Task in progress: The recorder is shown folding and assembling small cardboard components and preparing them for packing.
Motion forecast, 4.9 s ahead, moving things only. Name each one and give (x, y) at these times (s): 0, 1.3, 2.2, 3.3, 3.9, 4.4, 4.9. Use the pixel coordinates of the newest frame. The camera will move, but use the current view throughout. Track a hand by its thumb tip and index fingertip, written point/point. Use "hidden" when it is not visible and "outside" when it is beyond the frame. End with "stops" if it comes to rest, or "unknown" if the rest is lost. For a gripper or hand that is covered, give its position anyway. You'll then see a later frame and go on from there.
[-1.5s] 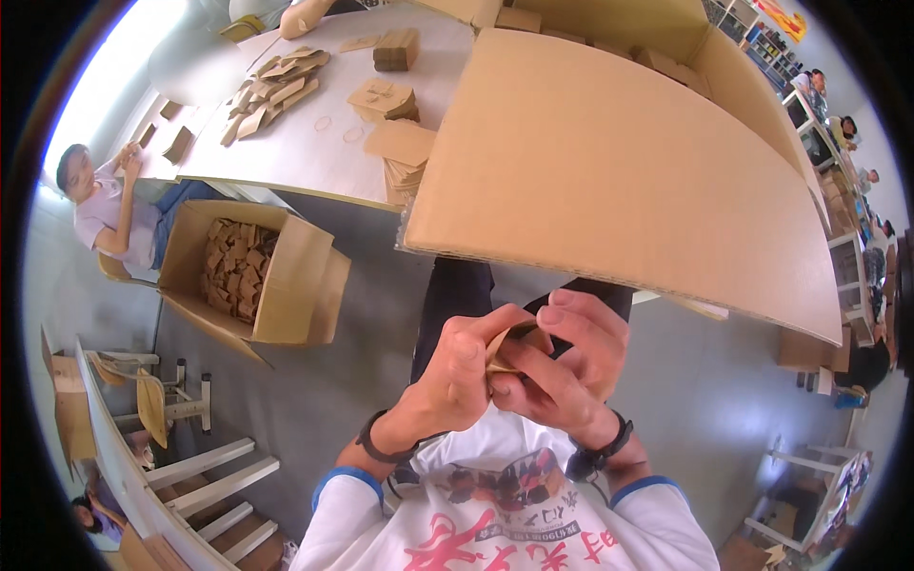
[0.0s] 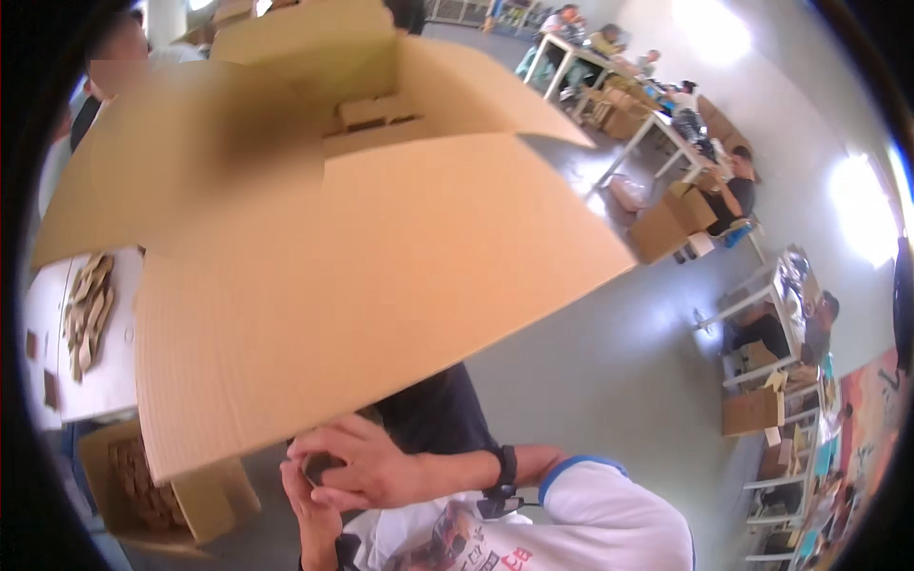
small brown cardboard sleeve: (323, 468) (412, 530) hidden (278, 470) hidden hidden hidden
left hand: (289, 469)/(315, 441) (384, 533)/(387, 529) (391, 523)/(391, 527) (346, 513)/(340, 497) (342, 520)/(345, 508) (360, 502)/(365, 490) (350, 502)/(359, 492)
right hand: (320, 500)/(335, 481) (412, 530)/(406, 525) (408, 539)/(415, 520) (289, 496)/(298, 461) (192, 501)/(188, 488) (193, 350)/(192, 327) (190, 340)/(184, 311)

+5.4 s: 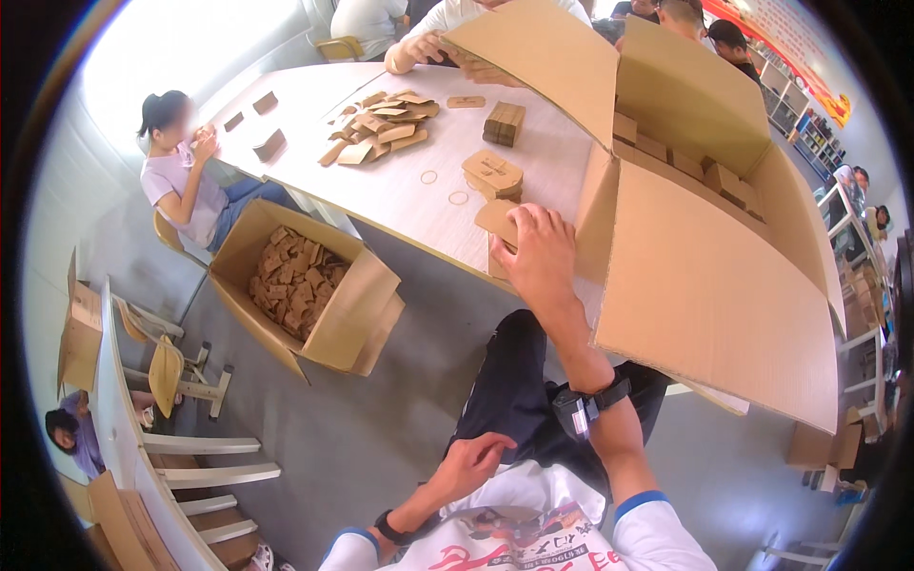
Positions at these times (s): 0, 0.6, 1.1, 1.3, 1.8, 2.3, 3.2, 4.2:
small brown cardboard sleeve: (498, 218) (497, 220) (497, 219) (495, 219) (494, 221) (494, 218) (491, 218) (491, 197)
left hand: (499, 446)/(511, 445) (501, 444)/(511, 444) (491, 439)/(503, 438) (486, 430)/(498, 431) (492, 436)/(504, 437) (493, 435)/(504, 438) (494, 437)/(505, 438) (470, 417)/(481, 421)
right hand: (502, 239)/(516, 214) (499, 240)/(513, 213) (492, 235)/(512, 206) (493, 236)/(512, 211) (493, 237)/(514, 215) (497, 235)/(511, 220) (499, 235)/(511, 216) (492, 230)/(499, 206)

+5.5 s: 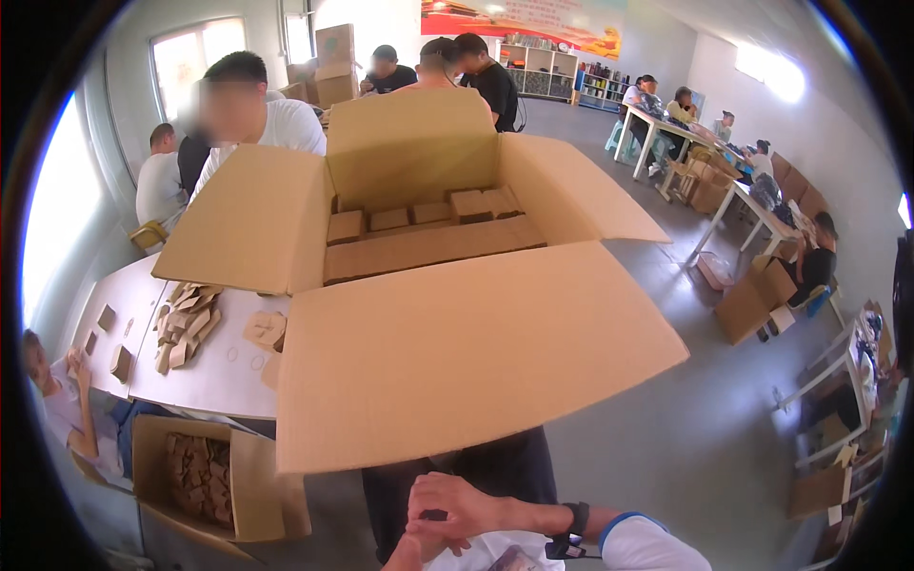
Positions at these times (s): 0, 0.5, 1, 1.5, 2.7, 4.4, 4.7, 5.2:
small brown cardboard sleeve: hidden (417, 532) (418, 533) (408, 525) (422, 534) outside outside (440, 556)
left hand: (423, 530)/(463, 530) (369, 512)/(429, 514) (380, 518)/(425, 514) (372, 523)/(416, 509) (393, 532)/(432, 517) (445, 570)/(443, 566) (448, 569)/(443, 570) (418, 543)/(435, 554)
right hand: (413, 530)/(417, 520) (420, 521)/(423, 510) (420, 535)/(417, 524) (407, 540)/(402, 523) (426, 531)/(427, 524) (470, 567)/(464, 564) (471, 570)/(460, 562) (445, 544)/(454, 535)

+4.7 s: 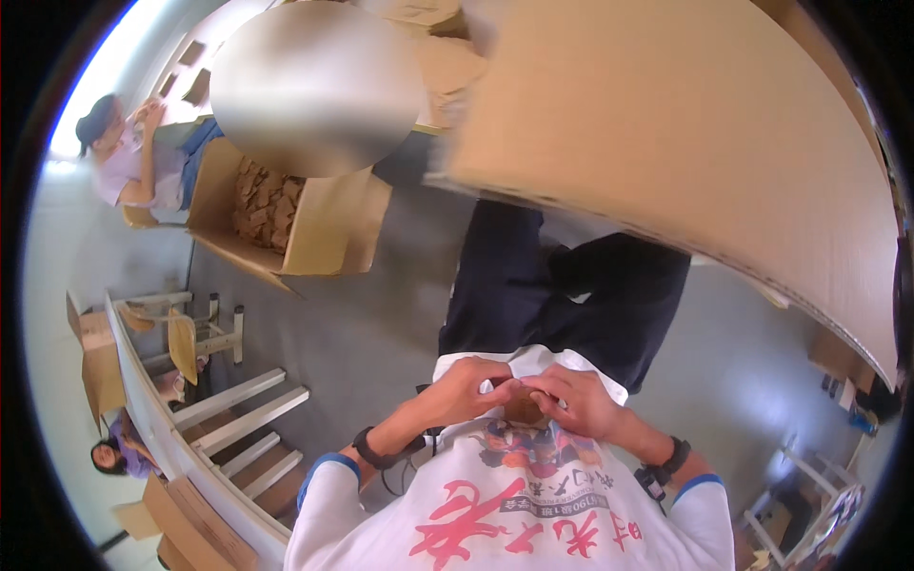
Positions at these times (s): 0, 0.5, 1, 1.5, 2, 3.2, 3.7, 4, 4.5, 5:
small brown cardboard sleeve: (523, 405) (519, 373) (193, 189) hidden hidden hidden hidden hidden hidden hidden
small brown cardboard sleeve: (446, 64) (446, 64) (446, 64) (446, 64) (437, 56) (461, 309) (478, 307) (525, 291) (551, 282) (534, 316)
left hand: (513, 388)/(504, 386) (500, 342)/(507, 362) (457, 317)/(476, 331) (480, 315)/(494, 326) (474, 310)/(487, 321) (498, 331)/(510, 290) (488, 324)/(508, 275) (561, 310)/(549, 250) (551, 304)/(544, 244) (531, 265)/(564, 324)
right hand: (535, 402)/(531, 387) (534, 363)/(549, 356) (275, 244)/(270, 215) (414, 82)/(422, 52) (438, 76)/(453, 43) (489, 312)/(472, 314) (603, 298)/(582, 325) (611, 316)/(601, 328) (580, 285)/(584, 276) (552, 306)/(570, 297)

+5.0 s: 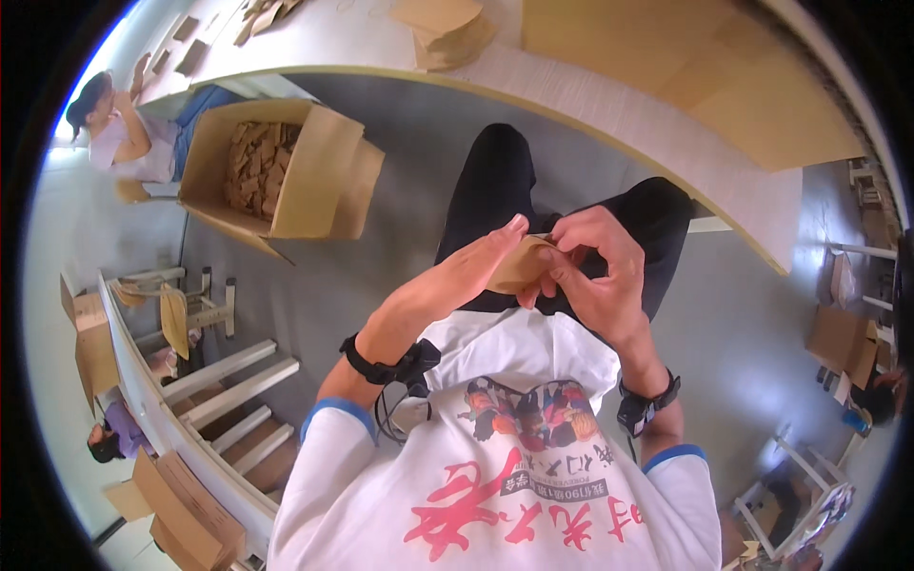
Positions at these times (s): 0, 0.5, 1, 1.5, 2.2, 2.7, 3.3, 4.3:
small brown cardboard sleeve: (523, 264) (546, 269) (541, 257) (548, 261) (553, 293) (557, 280) (538, 249) (527, 287)
left hand: (519, 208)/(555, 276) (538, 237)/(559, 286) (512, 219)/(571, 247) (529, 245)/(566, 259) (539, 258)/(563, 294) (549, 257)/(579, 281) (526, 221)/(548, 244) (513, 259)/(518, 247)
right hand: (542, 254)/(561, 245) (567, 257)/(572, 253) (538, 267)/(563, 242) (529, 274)/(546, 258) (572, 300)/(565, 279) (547, 295)/(556, 279) (547, 254)/(547, 240) (553, 269)/(554, 266)

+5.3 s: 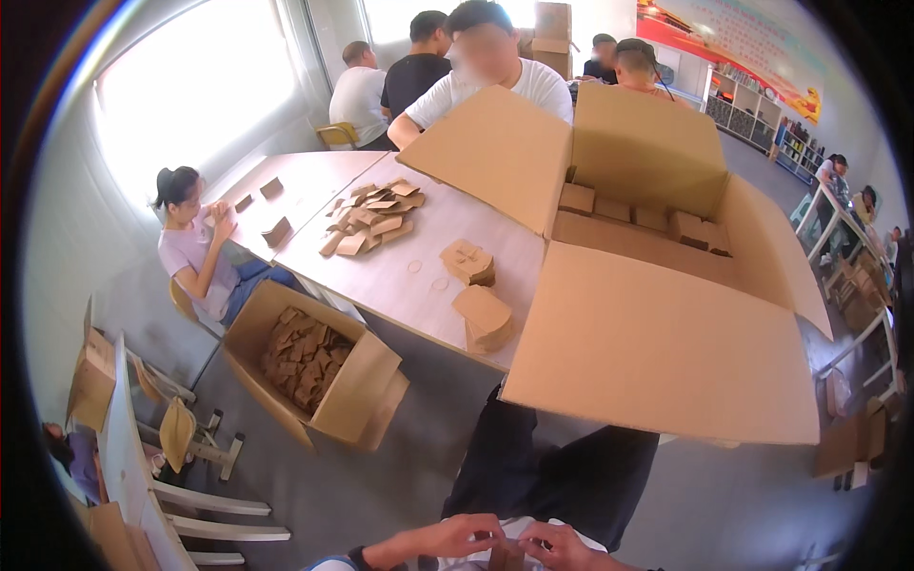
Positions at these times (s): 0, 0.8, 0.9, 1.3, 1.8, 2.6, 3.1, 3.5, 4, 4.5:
small brown cardboard sleeve: (507, 554) (507, 553) hidden hidden hidden (507, 552) (399, 455) hidden hidden hidden
left hand: (494, 545)/(503, 540) (498, 540)/(505, 536) (501, 540)/(506, 538) (503, 537)/(500, 542) (505, 547)/(501, 550) (497, 548)/(508, 541) (432, 497)/(441, 496) (434, 503)/(446, 503) (467, 494)/(477, 499) (471, 494)/(481, 499)
right hand: (521, 548)/(518, 541) (521, 546)/(521, 540) (520, 546)/(521, 539) (519, 548)/(517, 544) (510, 559)/(520, 553) (512, 552)/(521, 543) (412, 470)/(417, 446) (358, 421)/(351, 406) (474, 318)/(487, 288) (479, 312)/(497, 282)

